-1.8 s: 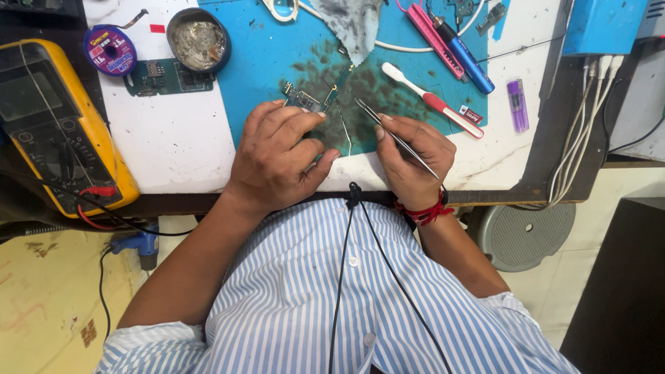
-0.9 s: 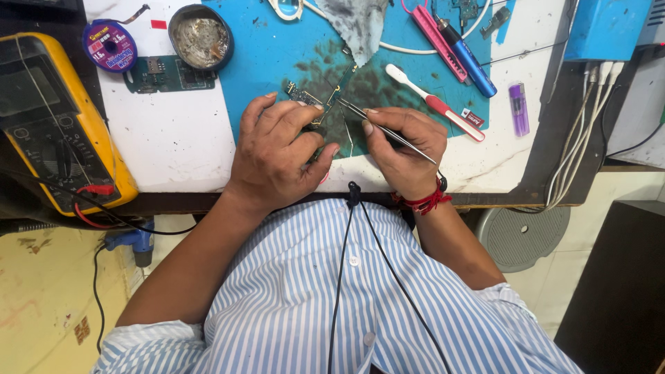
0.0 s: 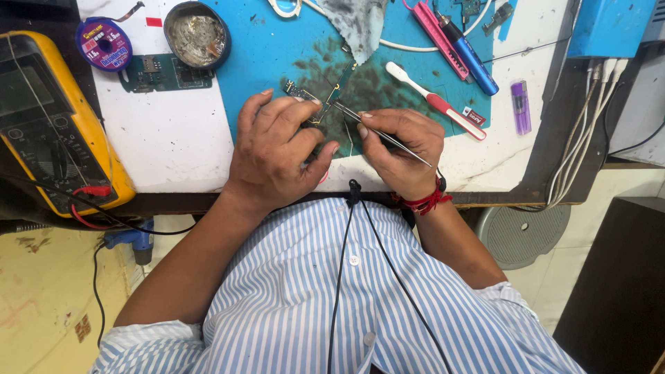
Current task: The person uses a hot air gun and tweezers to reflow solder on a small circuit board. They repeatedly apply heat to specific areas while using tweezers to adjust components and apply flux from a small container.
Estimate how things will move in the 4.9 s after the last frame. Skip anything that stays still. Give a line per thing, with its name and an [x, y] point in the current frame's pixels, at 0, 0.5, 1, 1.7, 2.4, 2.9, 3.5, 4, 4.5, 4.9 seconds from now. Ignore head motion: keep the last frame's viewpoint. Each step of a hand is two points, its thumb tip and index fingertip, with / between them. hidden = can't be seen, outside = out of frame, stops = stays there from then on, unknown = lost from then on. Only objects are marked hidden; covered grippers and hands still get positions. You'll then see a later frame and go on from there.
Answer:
metal tweezers: [382, 133] [383, 134] [387, 130] [382, 134] [386, 135] [395, 123] [476, 162] [407, 184] [338, 206] [282, 224]
black and yellow hot air gun: hidden hidden hidden hidden hidden hidden outside [6, 165] [134, 154] [270, 143]
left hand: [334, 147]/[316, 140] [337, 144]/[316, 115] [337, 143]/[317, 113] [351, 156]/[318, 106] [356, 161]/[321, 104] [330, 150]/[306, 140] outside outside/[33, 188] outside/[6, 190] [209, 211]/[186, 191]
right hand: [366, 130]/[365, 119] [365, 130]/[365, 119] [370, 126]/[373, 112] [363, 130]/[365, 118] [366, 129]/[369, 117] [379, 115]/[387, 102] [434, 163]/[467, 123] outside outside [298, 245]/[282, 250]

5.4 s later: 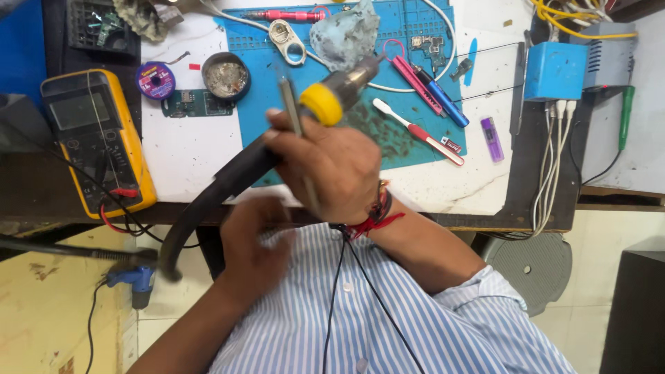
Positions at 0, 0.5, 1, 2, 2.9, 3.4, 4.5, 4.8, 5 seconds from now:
metal tweezers: [299, 140] [396, 135] [381, 153] [366, 154] stops
black and yellow hot air gun: [299, 119] [172, 60] [231, 60] [231, 69] stops
left hand: [297, 250]/[276, 206] [166, 99]/[115, 55] [222, 19]/[217, 46] [231, 39]/[227, 62] stops
right hand: [274, 156]/[270, 138] [385, 139]/[383, 111] [374, 149]/[374, 129] [352, 152]/[357, 142] stops

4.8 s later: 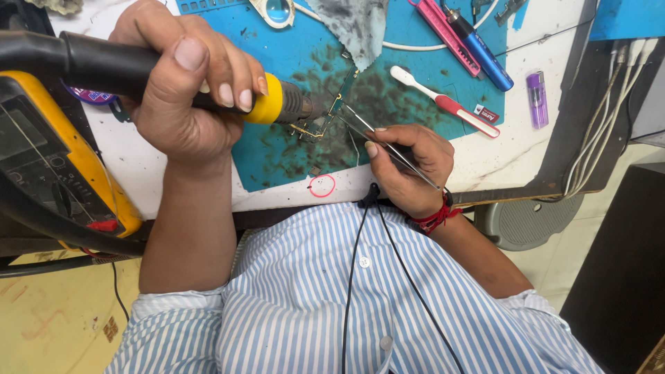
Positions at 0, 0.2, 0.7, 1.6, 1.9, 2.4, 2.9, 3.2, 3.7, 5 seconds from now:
black and yellow hot air gun: [203, 85] [203, 85] [204, 87] [191, 88] [189, 87] [201, 88] stops
left hand: [183, 44]/[187, 71] [184, 42]/[188, 73] [185, 46]/[189, 76] [159, 48]/[167, 72] [157, 48]/[165, 66] [176, 46]/[183, 73] [183, 44]/[188, 71] [183, 46]/[188, 73] [181, 46]/[186, 72] [180, 47]/[184, 69]

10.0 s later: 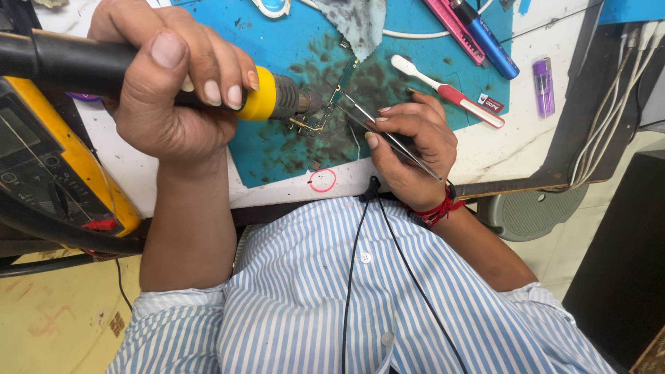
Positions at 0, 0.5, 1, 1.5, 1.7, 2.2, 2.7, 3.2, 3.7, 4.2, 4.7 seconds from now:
left hand: [162, 41]/[166, 56] [163, 39]/[169, 58] [162, 39]/[166, 54] [160, 41]/[167, 63] [158, 41]/[165, 63] [159, 41]/[168, 66] [164, 41]/[171, 66] [150, 36]/[162, 59] [136, 33]/[151, 59] [136, 32]/[151, 58] [141, 28]/[157, 55]

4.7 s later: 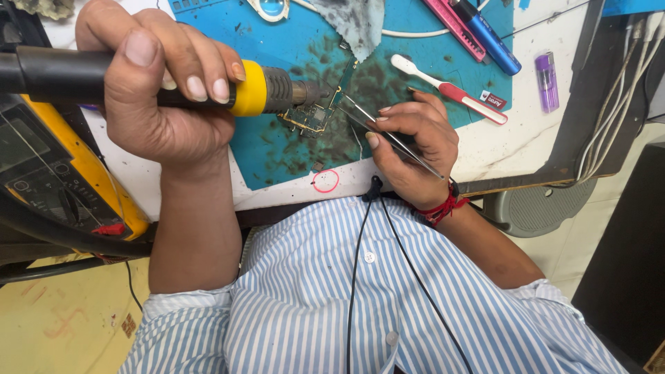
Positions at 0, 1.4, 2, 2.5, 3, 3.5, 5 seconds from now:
black and yellow hot air gun: [177, 83] [176, 84] [191, 83] [189, 84] [186, 84] [184, 86] [179, 84]
left hand: [137, 40]/[153, 65] [137, 42]/[153, 67] [158, 40]/[169, 67] [155, 40]/[170, 67] [153, 41]/[168, 69] [151, 45]/[166, 69] [143, 42]/[158, 67]

